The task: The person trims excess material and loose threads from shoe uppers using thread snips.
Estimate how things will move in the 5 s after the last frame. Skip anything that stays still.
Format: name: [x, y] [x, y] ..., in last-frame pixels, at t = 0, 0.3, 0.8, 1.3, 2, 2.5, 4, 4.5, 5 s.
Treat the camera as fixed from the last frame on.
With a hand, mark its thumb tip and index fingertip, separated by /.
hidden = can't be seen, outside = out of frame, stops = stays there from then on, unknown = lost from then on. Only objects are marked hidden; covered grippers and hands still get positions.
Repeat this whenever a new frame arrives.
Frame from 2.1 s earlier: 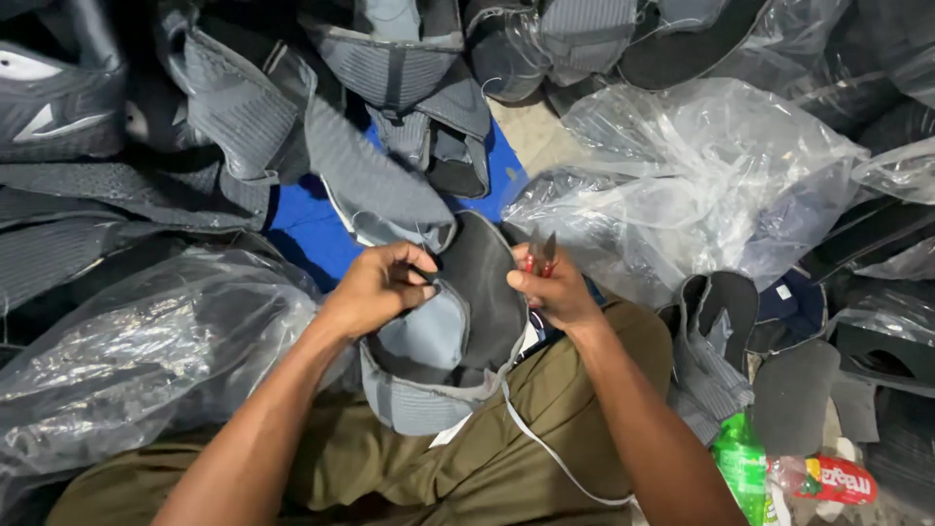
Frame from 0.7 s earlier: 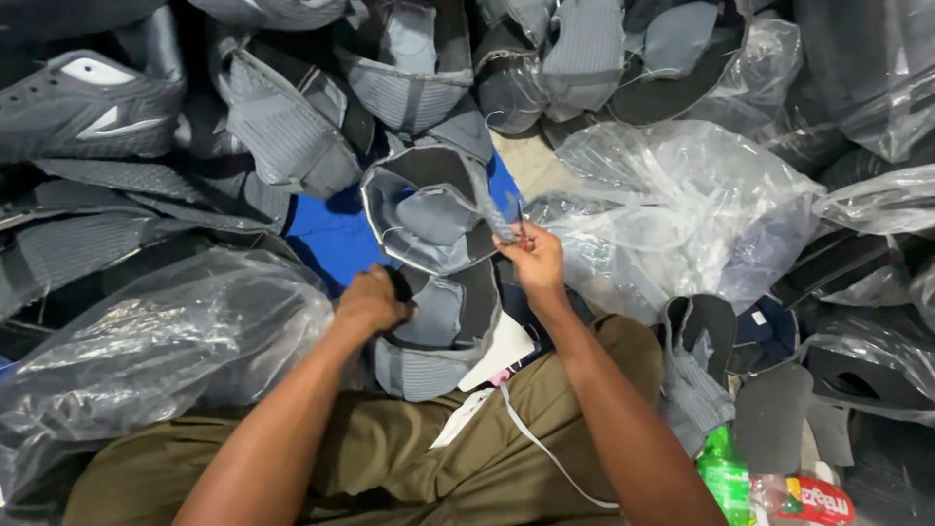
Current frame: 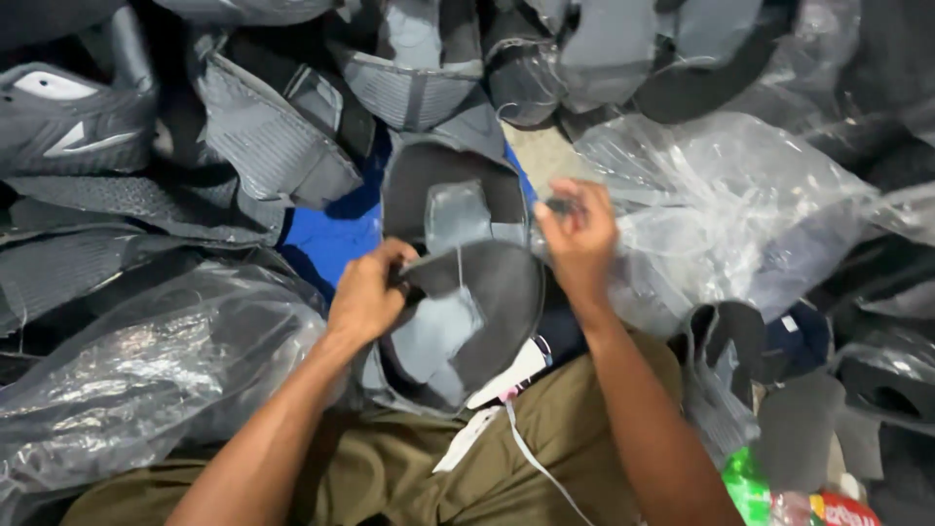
gray knit shoe upper: [453, 324] [430, 265] [436, 261] [436, 267] [436, 261] [435, 260] [441, 266] [445, 266] [448, 267]
red-handled thread snips: [567, 209] [494, 237] [490, 235] [484, 242] [462, 255] [458, 244] [470, 235] [474, 233] [466, 251]
left hand: [406, 284]/[407, 258] [361, 253]/[359, 224] [426, 271]/[403, 245] [435, 283]/[424, 227] [418, 283]/[422, 236] [421, 280]/[422, 233] [381, 251]/[392, 226] [407, 294]/[408, 256] [416, 287]/[407, 272]
right hand: [541, 209]/[555, 187] [468, 253]/[470, 241] [464, 247]/[465, 237] [452, 265]/[458, 240] [455, 272]/[454, 241] [451, 251]/[457, 233] [458, 249]/[463, 224] [459, 249]/[465, 227] [446, 264]/[461, 246]

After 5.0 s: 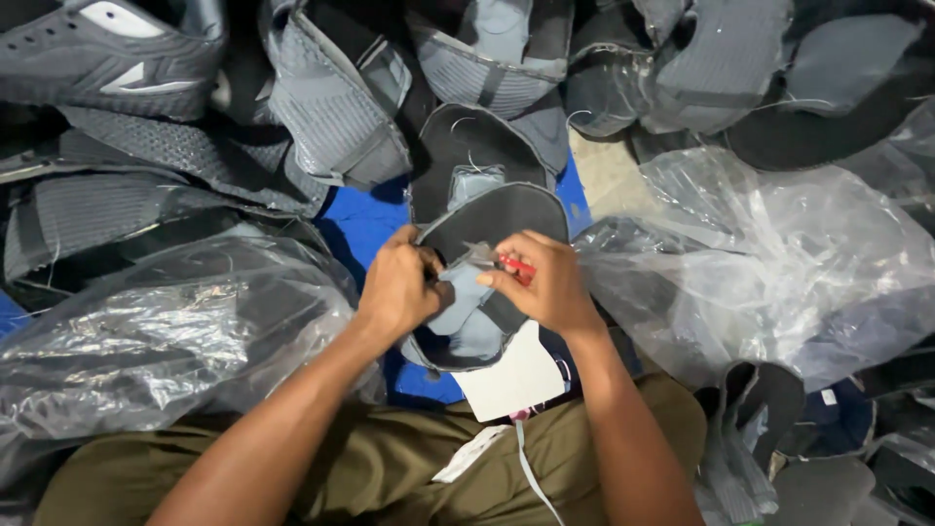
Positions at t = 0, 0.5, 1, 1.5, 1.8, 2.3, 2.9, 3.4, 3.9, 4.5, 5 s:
gray knit shoe upper: [479, 275] [494, 263] [485, 274] [482, 254] [484, 257] [497, 300] [530, 328] [538, 309] [551, 286] [531, 269] [543, 277]
red-handled thread snips: [504, 264] [484, 268] [518, 250] [555, 244] [576, 240] [608, 293] [673, 397] [694, 314] [523, 329] [559, 301] [560, 304]
left hand: [442, 289]/[435, 271] [449, 286]/[438, 275] [453, 280]/[444, 268] [436, 247]/[432, 250] [442, 259]/[442, 240] [425, 219]/[489, 280] [441, 248]/[460, 244] [480, 261]/[500, 273] [479, 247]/[502, 255] [485, 249]/[492, 241] [502, 305]/[508, 281]
right hand: [480, 275]/[500, 258] [470, 278]/[501, 266] [493, 254]/[519, 253] [547, 223]/[561, 214] [543, 238]/[540, 223] [559, 345]/[554, 327] [624, 362]/[654, 347] [670, 288]/[677, 279] [479, 353]/[487, 334] [520, 306]/[522, 315] [516, 313]/[519, 317]

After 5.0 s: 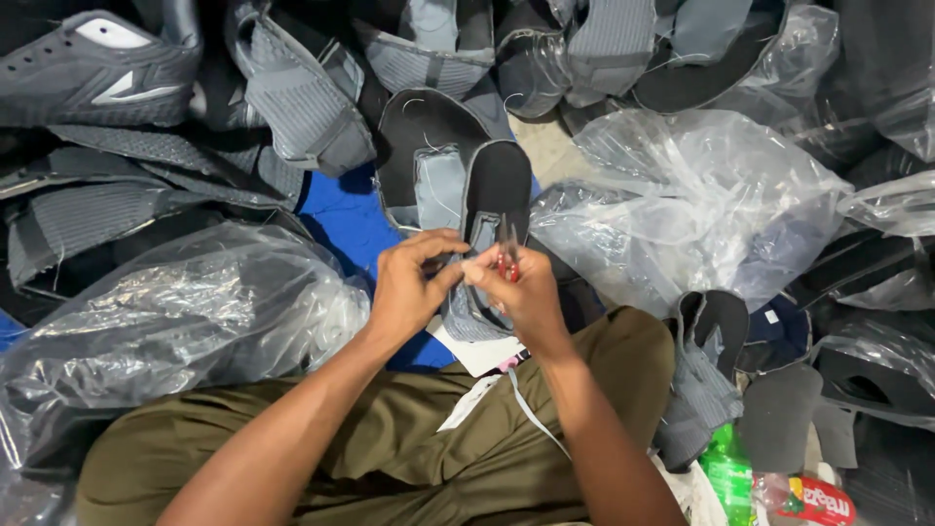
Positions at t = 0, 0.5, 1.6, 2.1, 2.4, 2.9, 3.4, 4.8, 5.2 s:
gray knit shoe upper: [489, 237] [488, 243] [494, 241] [520, 257] [515, 249] [506, 239] [497, 252] [529, 255] [530, 256]
red-handled thread snips: [507, 256] [509, 280] [508, 310] [552, 284] [549, 279] [545, 271] [541, 263] [593, 265] [593, 264]
left hand: [461, 268]/[461, 245] [445, 244]/[442, 260] [410, 234]/[409, 236] [482, 285]/[485, 271] [477, 279]/[483, 272] [453, 251]/[467, 246] [485, 292]/[478, 253] [324, 191]/[323, 194] [320, 204]/[285, 168]
right hand: [472, 270]/[476, 274] [492, 290]/[504, 270] [480, 316]/[498, 301] [513, 277]/[537, 290] [537, 255]/[538, 260] [496, 323]/[512, 271] [496, 283]/[503, 261] [549, 283]/[569, 279] [552, 282]/[570, 285]

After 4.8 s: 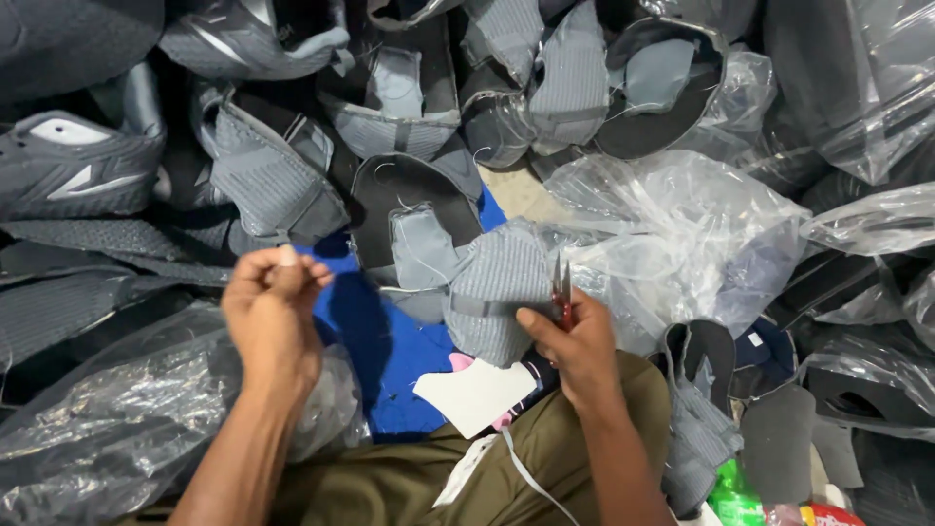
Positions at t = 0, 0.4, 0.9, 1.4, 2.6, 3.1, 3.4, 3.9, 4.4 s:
gray knit shoe upper: [500, 292] [501, 294] [465, 298] [433, 264] [468, 290] [455, 281] [459, 263] [442, 263] [459, 261]
red-handled thread snips: [562, 297] [562, 296] [522, 299] hidden [564, 293] [532, 294] [529, 288] [513, 302] [527, 301]
left hand: [290, 253]/[289, 255] [285, 267]/[246, 237] [416, 301]/[425, 288] [377, 267]/[393, 270] [342, 265]/[393, 243] [407, 304]/[407, 259] [425, 316]/[429, 284] [383, 270]/[426, 278] [438, 319]/[435, 265]
right hand: [522, 318]/[542, 312] [525, 317]/[543, 319] [489, 319]/[506, 330] [474, 323]/[474, 292] [534, 305]/[553, 321] [510, 295]/[530, 304] [507, 285]/[535, 301] [482, 322]/[487, 306] [495, 308]/[511, 310]

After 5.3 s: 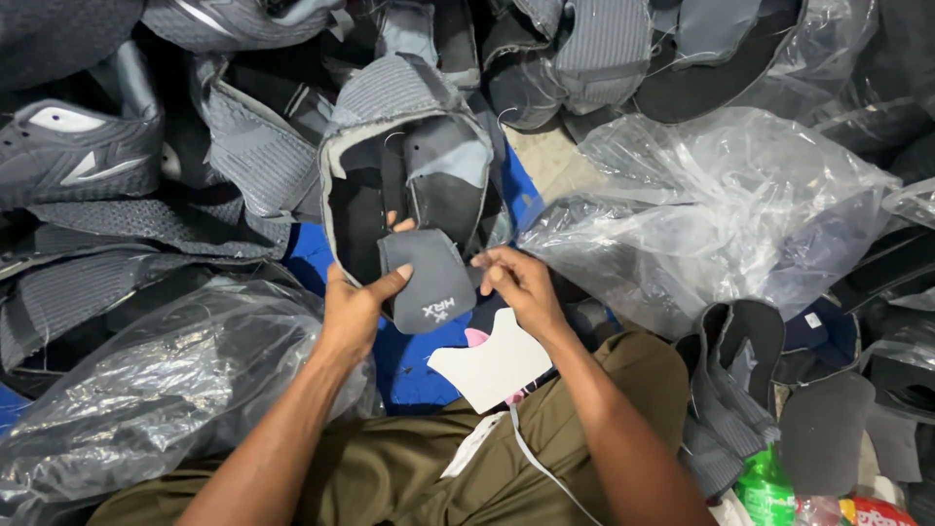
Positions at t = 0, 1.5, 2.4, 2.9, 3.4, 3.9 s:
gray knit shoe upper: [409, 187] [420, 211] [415, 293] [449, 244] [410, 224] [432, 213]
red-handled thread snips: hidden [518, 238] [514, 267] [538, 252] [511, 253] [551, 303]
left hand: [410, 272]/[393, 218] [394, 251]/[410, 243] [400, 265]/[407, 228] [403, 271]/[415, 251] [381, 267]/[388, 236] [376, 278]/[396, 240]
right hand: [489, 270]/[478, 263] [510, 234]/[505, 254] [514, 245]/[484, 252] [532, 232]/[541, 258] [500, 247]/[493, 248] [522, 306]/[518, 262]

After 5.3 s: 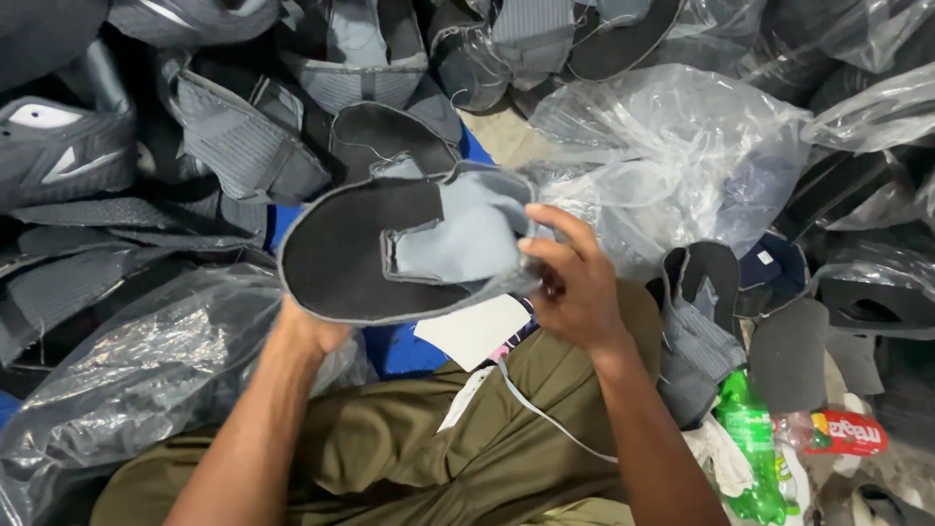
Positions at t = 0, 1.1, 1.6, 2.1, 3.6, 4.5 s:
gray knit shoe upper: [412, 245] [435, 226] [449, 226] [454, 233] [453, 234] [462, 244]
red-handled thread snips: hidden [548, 263] [468, 252] [472, 250] [452, 229] [601, 236]
left hand: [322, 230]/[363, 221] [385, 276]/[402, 242] [423, 310]/[405, 210] [425, 317]/[416, 211] [410, 302]/[419, 232] [389, 305]/[409, 223]
right hand: [535, 272]/[529, 241] [511, 260]/[527, 247] [445, 254]/[471, 251] [451, 244]/[474, 254] [439, 234]/[462, 237] [557, 231]/[569, 219]

